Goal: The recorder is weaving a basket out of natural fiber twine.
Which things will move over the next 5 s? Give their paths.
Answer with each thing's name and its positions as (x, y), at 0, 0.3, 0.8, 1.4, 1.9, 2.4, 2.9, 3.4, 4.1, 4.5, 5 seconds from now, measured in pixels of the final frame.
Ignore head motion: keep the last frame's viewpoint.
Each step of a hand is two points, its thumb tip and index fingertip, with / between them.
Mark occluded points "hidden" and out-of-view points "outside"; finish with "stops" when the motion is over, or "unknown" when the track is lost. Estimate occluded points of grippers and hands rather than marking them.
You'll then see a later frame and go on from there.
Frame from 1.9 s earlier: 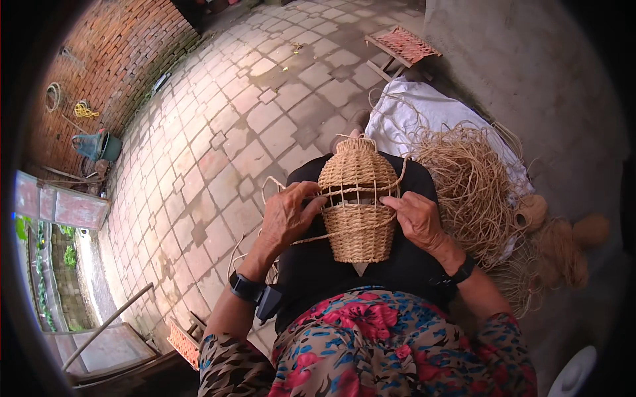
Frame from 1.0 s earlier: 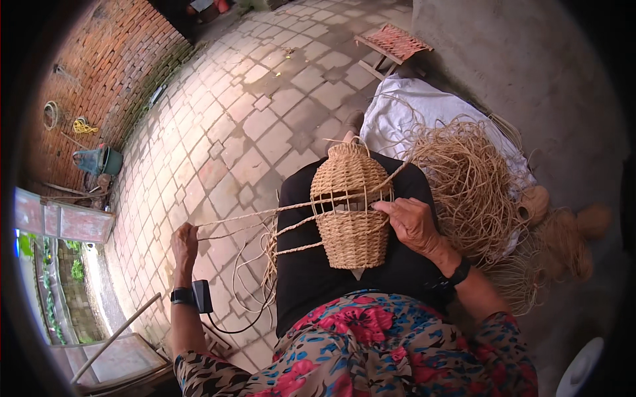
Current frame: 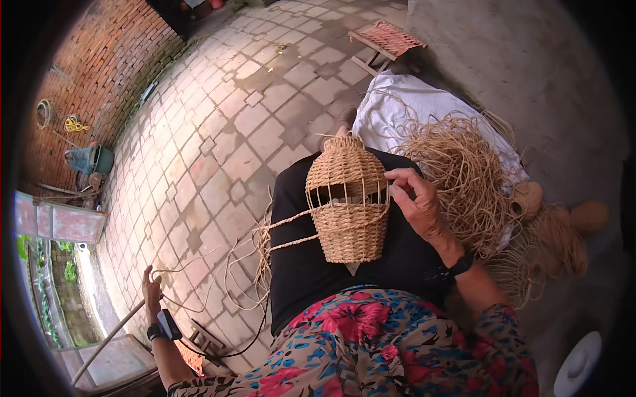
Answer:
twisted fiber weaving strand: (243, 238) (289, 217) (251, 223) (293, 196) (200, 240) (310, 235) (348, 214) (302, 198) (365, 206) (260, 196) (295, 210)
left hand: (152, 283)/(148, 273) (286, 222)/(282, 217) (200, 218)/(197, 210) (301, 213)/(293, 216) (154, 256)/(155, 250) (305, 211)/(302, 210) (308, 201)/(306, 185) (269, 198)/(264, 182) (311, 198)/(301, 182) (207, 210)/(202, 202) (289, 212)/(287, 206)
right hand: (386, 192)/(380, 178) (357, 193)/(355, 180) (373, 184)/(372, 171) (372, 190)/(372, 177) (374, 187)/(374, 178) (378, 199)/(379, 191) (373, 193)/(380, 187) (360, 192)/(359, 186) (378, 186)/(382, 182) (387, 180)/(391, 175) (384, 180)/(386, 175)

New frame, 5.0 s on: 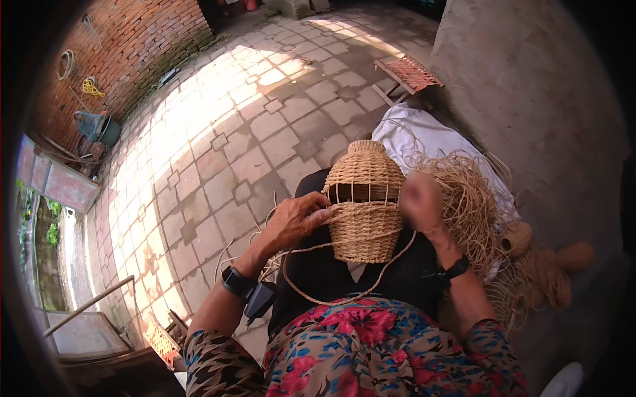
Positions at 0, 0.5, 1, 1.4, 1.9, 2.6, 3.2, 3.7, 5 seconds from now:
twisted fiber weaving strand: (323, 208) (259, 225) (272, 210) (274, 206) (323, 196) (326, 166) (265, 204) (295, 194) (324, 179)
left hand: (318, 208)/(315, 204) (193, 217)/(188, 207) (228, 205)/(224, 216) (234, 200)/(229, 202) (322, 186)/(327, 192) (340, 200)/(328, 177) (205, 229)/(203, 235) (307, 198)/(306, 197) (340, 204)/(331, 209)
right hand: (405, 198)/(408, 194) (402, 199)/(406, 195) (401, 202)/(404, 197) (402, 200)/(407, 195) (378, 191)/(379, 183) (392, 196)/(394, 191) (402, 196)/(405, 191) (407, 198)/(408, 196) (391, 196)/(398, 188)

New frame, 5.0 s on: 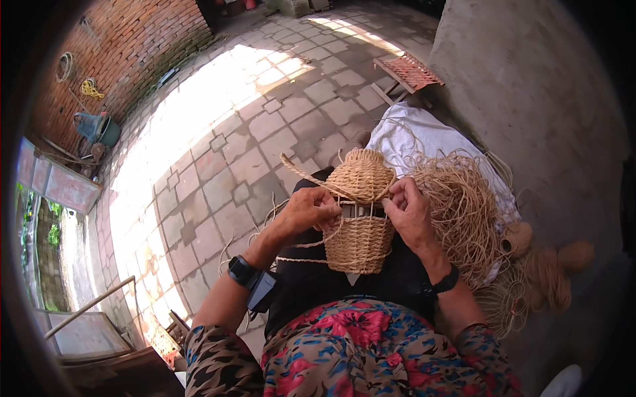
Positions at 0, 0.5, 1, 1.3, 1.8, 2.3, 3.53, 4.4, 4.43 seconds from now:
twisted fiber weaving strand: (318, 183) (281, 194) (298, 194) (266, 209) (278, 200) (307, 210) (315, 179) (307, 210) (305, 208)
left hand: (334, 208)/(325, 214) (238, 215)/(236, 197) (264, 195)/(260, 196) (204, 207)/(199, 201) (222, 203)/(215, 206) (284, 217)/(282, 200) (336, 205)/(327, 192) (281, 206)/(269, 187) (279, 204)/(267, 185)
right hand: (386, 200)/(393, 192) (389, 204)/(394, 192) (391, 204)/(396, 194) (388, 204)/(395, 195) (391, 204)/(398, 195) (379, 207)/(388, 197) (389, 215)/(392, 209) (391, 218)/(384, 210) (388, 220)/(380, 212)

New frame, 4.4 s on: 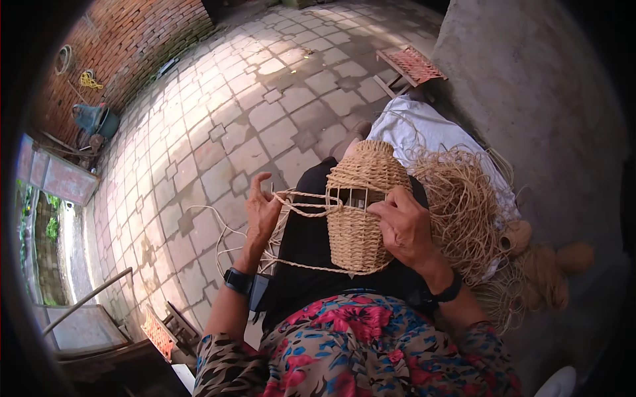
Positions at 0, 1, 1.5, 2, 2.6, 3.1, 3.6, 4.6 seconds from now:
woven vase-shaped basket: (365, 206) (368, 209) (370, 207) (362, 197) (362, 198) (364, 197) (363, 197) (386, 181)
twisted fiber weaving strand: (306, 199) (338, 202) (342, 185) (349, 201) (289, 189) (275, 188) (316, 197) (318, 232)
left hand: (280, 195)/(268, 175) (330, 206)/(329, 200) (338, 194)/(330, 199) (347, 190)/(346, 199) (222, 186)/(214, 172) (212, 197)/(210, 200) (308, 202)/(312, 182) (300, 277)/(297, 264)
right hand: (391, 213)/(384, 205) (400, 203)/(406, 199) (402, 201)/(408, 199) (391, 192)/(401, 185) (394, 197)/(401, 184) (399, 196)/(404, 177) (396, 201)/(392, 193) (425, 170)/(429, 169)

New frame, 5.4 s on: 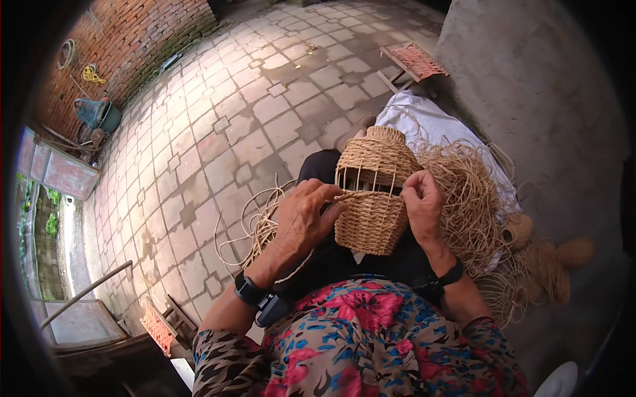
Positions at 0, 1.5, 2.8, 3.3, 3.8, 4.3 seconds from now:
woven vase-shaped basket: (375, 193) (375, 193) (366, 189) (368, 189) (369, 189) (361, 193)
twisted fiber weaving strand: (340, 198) (331, 190) (349, 179) (324, 178) (345, 170) (331, 179)
left hand: (337, 206)/(336, 194) (334, 205)/(327, 199) (353, 180)/(346, 188) (313, 171)/(313, 177) (340, 171)/(332, 158) (321, 185)/(313, 173)

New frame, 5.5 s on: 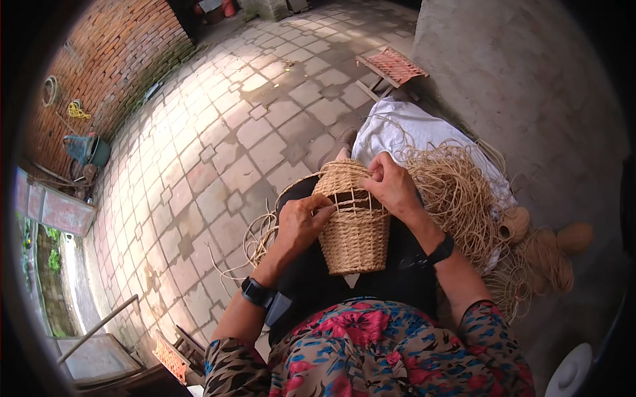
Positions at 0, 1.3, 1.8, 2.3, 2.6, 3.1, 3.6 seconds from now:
twisted fiber weaving strand: (343, 201) (269, 229) (343, 211) (253, 233) (322, 217) (336, 219) (290, 241)
left hand: (332, 209)/(328, 206) (222, 235)/(215, 232) (324, 214)/(324, 209) (161, 246)/(159, 244) (314, 217)/(310, 213) (325, 230)/(327, 222) (259, 263)/(253, 274)
right hand: (368, 181)/(376, 171) (388, 214)/(378, 205) (392, 220)/(382, 209) (413, 206)/(407, 197) (414, 207)/(410, 198) (362, 228)/(365, 223) (393, 228)/(393, 224)

